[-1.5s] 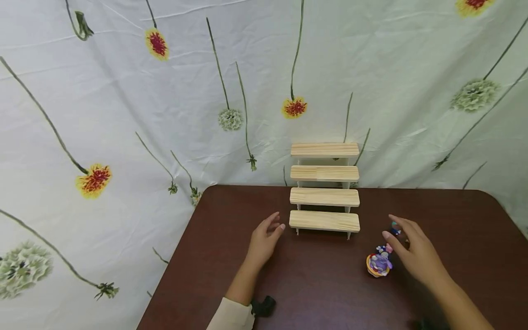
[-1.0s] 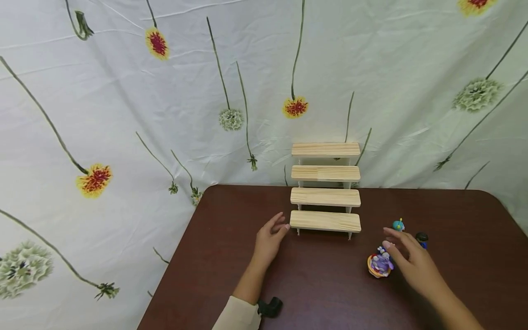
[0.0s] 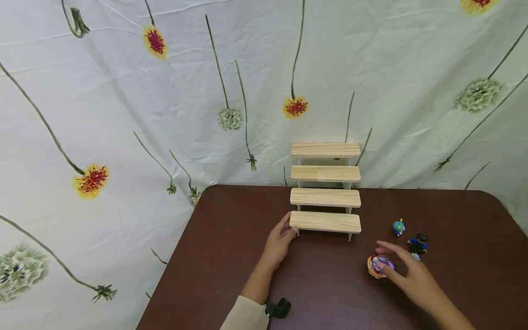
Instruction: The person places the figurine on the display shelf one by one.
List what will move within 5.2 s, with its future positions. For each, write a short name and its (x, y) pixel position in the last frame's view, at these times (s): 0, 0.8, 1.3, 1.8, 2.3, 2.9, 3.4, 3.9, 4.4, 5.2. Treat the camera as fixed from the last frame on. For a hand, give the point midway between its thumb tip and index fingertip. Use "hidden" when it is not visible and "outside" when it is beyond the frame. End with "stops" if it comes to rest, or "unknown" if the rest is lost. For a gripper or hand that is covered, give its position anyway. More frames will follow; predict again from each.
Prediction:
purple rabbit figurine in an orange cup: (379, 267) (379, 266) (378, 266) (377, 264) (377, 258) (377, 251) (378, 243) (375, 236) (372, 229) (367, 214)
right hand: (365, 252) (363, 263) (362, 263) (361, 259) (363, 255) (364, 247) (366, 239) (363, 232) (360, 226) (356, 210)

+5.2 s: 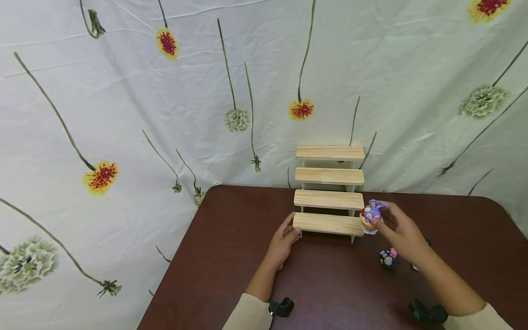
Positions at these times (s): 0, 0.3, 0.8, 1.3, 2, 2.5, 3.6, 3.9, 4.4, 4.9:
purple rabbit figurine in an orange cup: (371, 216) (371, 210) (370, 199) (364, 187) (359, 169) (357, 159) (352, 141) stops
right hand: (360, 212) (358, 206) (359, 195) (353, 184) (349, 165) (348, 155) (343, 138) stops

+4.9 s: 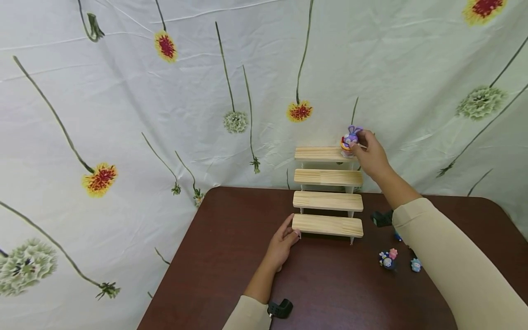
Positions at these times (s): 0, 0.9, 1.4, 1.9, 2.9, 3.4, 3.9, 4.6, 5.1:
right hand: (342, 138) (353, 141) (359, 150) (363, 165) (374, 188) (377, 202) (380, 215) (383, 239) (382, 246)

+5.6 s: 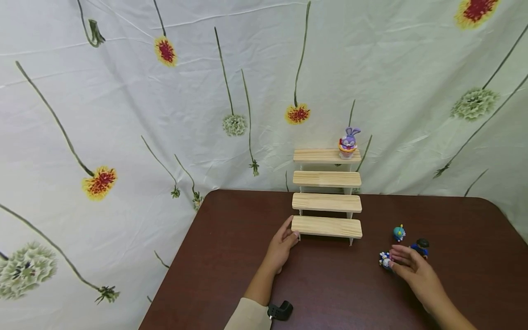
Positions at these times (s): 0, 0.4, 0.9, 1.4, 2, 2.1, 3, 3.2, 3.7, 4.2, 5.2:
small gray, white and blue Totoro figurine: (386, 261) (387, 261) (386, 262) (386, 262) (387, 261) (387, 261) (390, 257) (388, 254) (385, 247) (381, 241) (373, 228)
right hand: (378, 251) (376, 254) (373, 257) (373, 258) (375, 256) (375, 256) (379, 251) (378, 249) (374, 241) (372, 236) (362, 223)

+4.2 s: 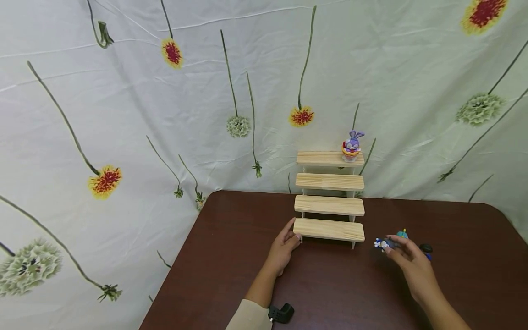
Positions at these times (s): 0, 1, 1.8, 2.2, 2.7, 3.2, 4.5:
small gray, white and blue Totoro figurine: (384, 245) (376, 232) (373, 222) (369, 219) (361, 213) (357, 205) (343, 190)
right hand: (374, 239) (365, 226) (363, 217) (359, 211) (353, 205) (348, 198) (330, 183)

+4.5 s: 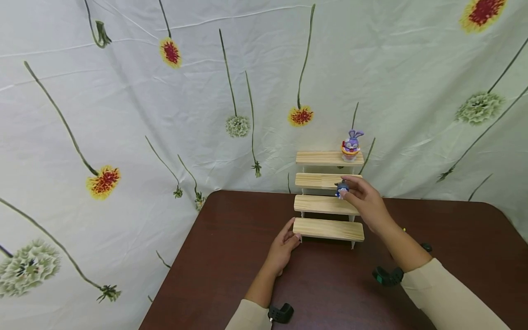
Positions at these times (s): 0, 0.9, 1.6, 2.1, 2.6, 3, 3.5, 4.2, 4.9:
small gray, white and blue Totoro figurine: (342, 190) (328, 180) (320, 177) stops
right hand: (330, 183) (316, 176) (308, 173) (306, 171) (307, 171) (307, 171) (307, 171) (318, 174) (330, 179)

